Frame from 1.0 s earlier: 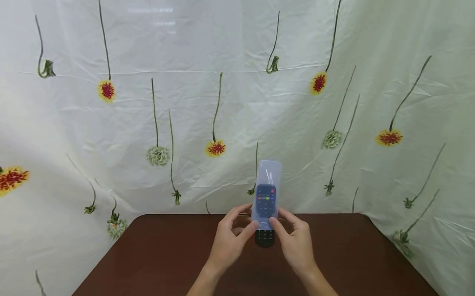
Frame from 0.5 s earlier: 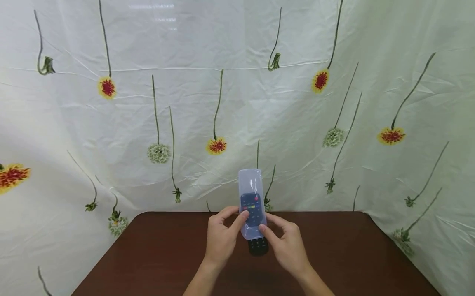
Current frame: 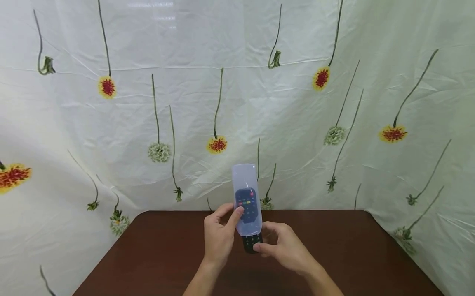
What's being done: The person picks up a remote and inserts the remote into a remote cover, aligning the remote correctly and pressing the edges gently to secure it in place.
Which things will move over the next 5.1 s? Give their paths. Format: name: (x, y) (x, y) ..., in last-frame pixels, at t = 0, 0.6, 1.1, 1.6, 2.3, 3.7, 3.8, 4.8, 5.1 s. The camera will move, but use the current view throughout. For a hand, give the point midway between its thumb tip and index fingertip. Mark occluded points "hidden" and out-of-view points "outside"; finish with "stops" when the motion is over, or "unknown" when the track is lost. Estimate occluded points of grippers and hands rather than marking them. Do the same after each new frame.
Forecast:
black remote control: (249, 220) (254, 215) (255, 218) (264, 217) (275, 207) (252, 223) (252, 223) (252, 215) (252, 216)
translucent silicone remote cover: (247, 200) (255, 197) (257, 201) (264, 199) (276, 191) (253, 209) (252, 208) stops
left hand: (235, 205) (242, 208) (245, 212) (253, 212) (263, 226) (241, 210) stops
right hand: (242, 238) (242, 231) (254, 213) (261, 211) (270, 204) (245, 223) (244, 224) (235, 235) (234, 236)

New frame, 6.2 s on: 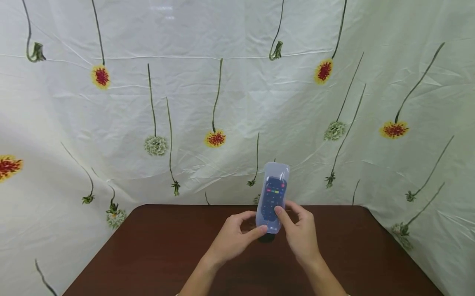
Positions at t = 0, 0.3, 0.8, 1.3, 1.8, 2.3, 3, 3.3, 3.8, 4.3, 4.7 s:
black remote control: (272, 209) (276, 206) (274, 204) (274, 205) (269, 209) (260, 215) (254, 219) (253, 221) (249, 219) (246, 216) (246, 215)
translucent silicone remote cover: (272, 197) (278, 195) (277, 193) (276, 195) (269, 199) (260, 205) (253, 210) (252, 212) (249, 209) (245, 206) (245, 205)
left hand: (258, 221) (261, 229) (260, 227) (262, 230) (247, 209) (241, 205) (239, 205) (239, 206) (235, 203) (230, 200) (231, 199)
right hand: (265, 204) (270, 201) (269, 200) (268, 201) (263, 205) (253, 210) (247, 215) (246, 216) (242, 221) (235, 237) (233, 237)

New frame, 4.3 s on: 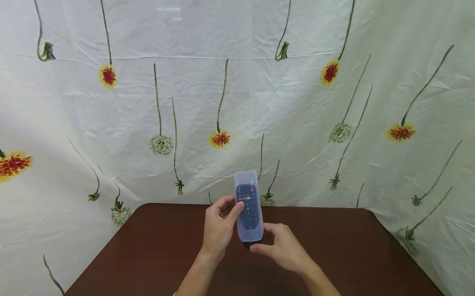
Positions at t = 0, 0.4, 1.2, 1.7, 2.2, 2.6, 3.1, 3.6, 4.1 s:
black remote control: (249, 216) (250, 215) (251, 212) (250, 213) (259, 220) (266, 216) (279, 208) (283, 205) (283, 204)
translucent silicone remote cover: (249, 206) (249, 205) (251, 205) (251, 207) (260, 214) (267, 209) (280, 201) (285, 198) (286, 196)
left hand: (234, 200) (235, 199) (238, 200) (238, 202) (248, 209) (251, 211) (260, 224) stops
right hand: (238, 237) (237, 237) (237, 235) (244, 222) (252, 216) (259, 211) (272, 203) (277, 201) (277, 200)

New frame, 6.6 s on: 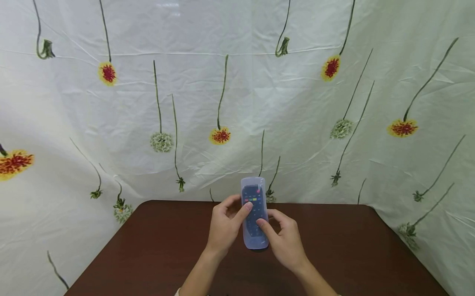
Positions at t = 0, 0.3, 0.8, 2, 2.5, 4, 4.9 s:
black remote control: (255, 218) (253, 219) (249, 218) (242, 209) (244, 210) (278, 202) (281, 196)
translucent silicone remote cover: (255, 213) (253, 215) (249, 214) (242, 205) (243, 207) (278, 199) (282, 193)
left hand: (242, 200) (242, 201) (238, 199) (231, 192) (232, 194) (261, 215) (266, 224)
right hand: (246, 216) (244, 218) (243, 229) (229, 239) (229, 240) (269, 202) (273, 199)

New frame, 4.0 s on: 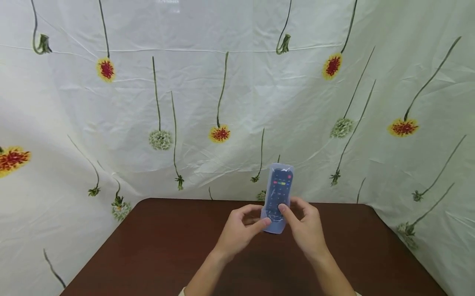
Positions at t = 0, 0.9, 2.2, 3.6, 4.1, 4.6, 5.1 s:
black remote control: (278, 201) (281, 195) (250, 217) (241, 208) (245, 212) (244, 211) (248, 218)
translucent silicone remote cover: (278, 198) (282, 193) (250, 217) (241, 207) (245, 211) (244, 211) (248, 217)
left hand: (261, 214) (265, 223) (240, 200) (229, 193) (233, 196) (230, 194) (237, 201)
right hand: (269, 201) (273, 198) (242, 219) (230, 235) (236, 240) (241, 225) (245, 226)

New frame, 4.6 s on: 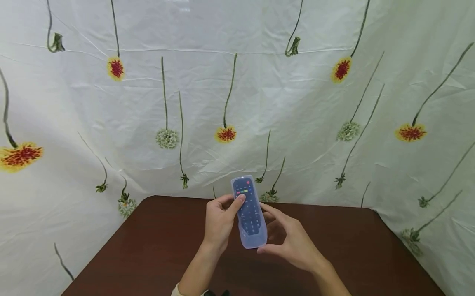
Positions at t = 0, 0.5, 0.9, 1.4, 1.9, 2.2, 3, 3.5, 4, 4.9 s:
black remote control: (249, 212) (253, 219) (255, 223) (256, 225) (265, 220) (266, 220) (271, 214) (271, 216) (266, 222) (263, 222)
translucent silicone remote cover: (249, 212) (253, 218) (255, 222) (256, 222) (265, 218) (266, 218) (270, 215) (270, 219) (266, 225) (263, 226)
left hand: (236, 195) (243, 202) (245, 205) (247, 207) (245, 204) (251, 213) (256, 219) (256, 217) (248, 207) (246, 211)
right hand: (247, 226) (250, 227) (249, 228) (252, 227) (261, 220) (262, 221) (265, 213) (266, 209) (260, 212) (258, 214)

